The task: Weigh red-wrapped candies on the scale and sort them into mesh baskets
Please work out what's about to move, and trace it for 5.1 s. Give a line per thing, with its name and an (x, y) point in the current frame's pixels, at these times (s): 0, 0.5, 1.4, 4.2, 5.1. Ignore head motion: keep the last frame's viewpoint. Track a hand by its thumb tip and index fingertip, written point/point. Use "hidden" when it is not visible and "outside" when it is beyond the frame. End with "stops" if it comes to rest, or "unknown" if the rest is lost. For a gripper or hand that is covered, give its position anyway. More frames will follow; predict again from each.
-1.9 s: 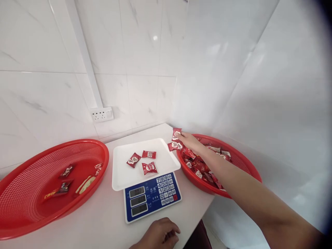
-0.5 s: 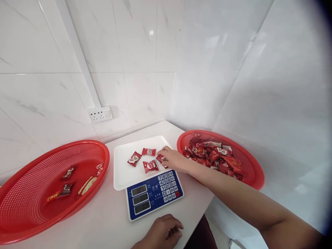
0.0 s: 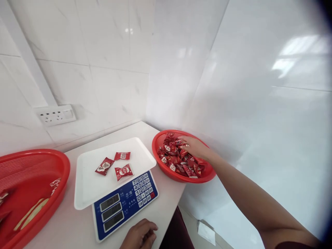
large flat red packet: hidden (195, 150) (131, 159) stops
right hand: (182, 146)/(177, 138) (196, 151)/(192, 142) (116, 184)/(111, 172) (188, 161)/(184, 147) (183, 151)/(180, 147)

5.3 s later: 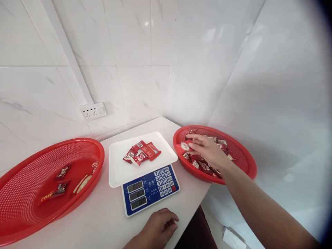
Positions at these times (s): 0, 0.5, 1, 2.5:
red candy with oval label: (184, 147) (143, 152) stops
left hand: (175, 227)/(181, 223) (175, 227)/(181, 223) (138, 176)/(138, 167) (154, 153)/(154, 148)
right hand: (189, 143)/(185, 135) (174, 188)/(177, 198) (175, 199)/(180, 209) (174, 200)/(174, 208)

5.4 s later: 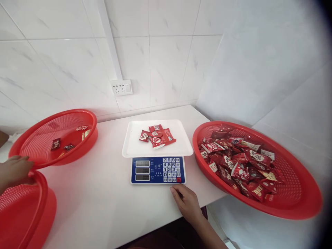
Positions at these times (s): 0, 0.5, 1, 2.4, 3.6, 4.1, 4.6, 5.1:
red mesh basket: (22, 213) (56, 175) (76, 152) (68, 156) stops
small red candy with white label: (156, 128) (156, 128) (156, 128) (156, 128) (156, 128) (159, 129) (131, 139) (106, 148)
red and white candy packet: (157, 142) (157, 142) (157, 142) (152, 143) hidden (33, 178) stops

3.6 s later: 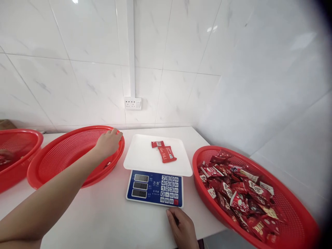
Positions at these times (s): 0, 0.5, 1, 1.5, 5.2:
small red candy with white label: (158, 144) (161, 145) (134, 150) (107, 155) (107, 155)
left hand: (117, 142)/(122, 138) (160, 149)/(162, 144) (119, 146)/(123, 141) (163, 160)/(176, 159) unknown

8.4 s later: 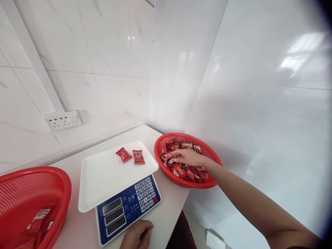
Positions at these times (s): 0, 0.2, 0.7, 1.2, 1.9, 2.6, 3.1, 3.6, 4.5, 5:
small dark red candy: hidden hidden hidden hidden (180, 146) (160, 149) (122, 166) stops
right hand: (174, 160)/(169, 156) (158, 159)/(153, 151) (140, 158)/(133, 155) (173, 158)/(167, 150) (182, 148)/(178, 146) (164, 142)/(159, 140) (187, 163)/(185, 166) (191, 172)/(191, 163) unknown

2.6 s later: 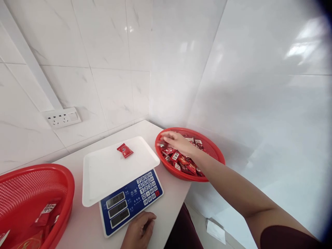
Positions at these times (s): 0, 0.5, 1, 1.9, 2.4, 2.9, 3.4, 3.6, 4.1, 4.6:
small dark red candy: (161, 144) (124, 162) stops
orange-red candy: hidden hidden hidden hidden hidden hidden (187, 144) (186, 154) (183, 155) (169, 145)
right hand: (165, 138)/(160, 135) (188, 158)/(187, 160) (193, 166)/(193, 158) unknown

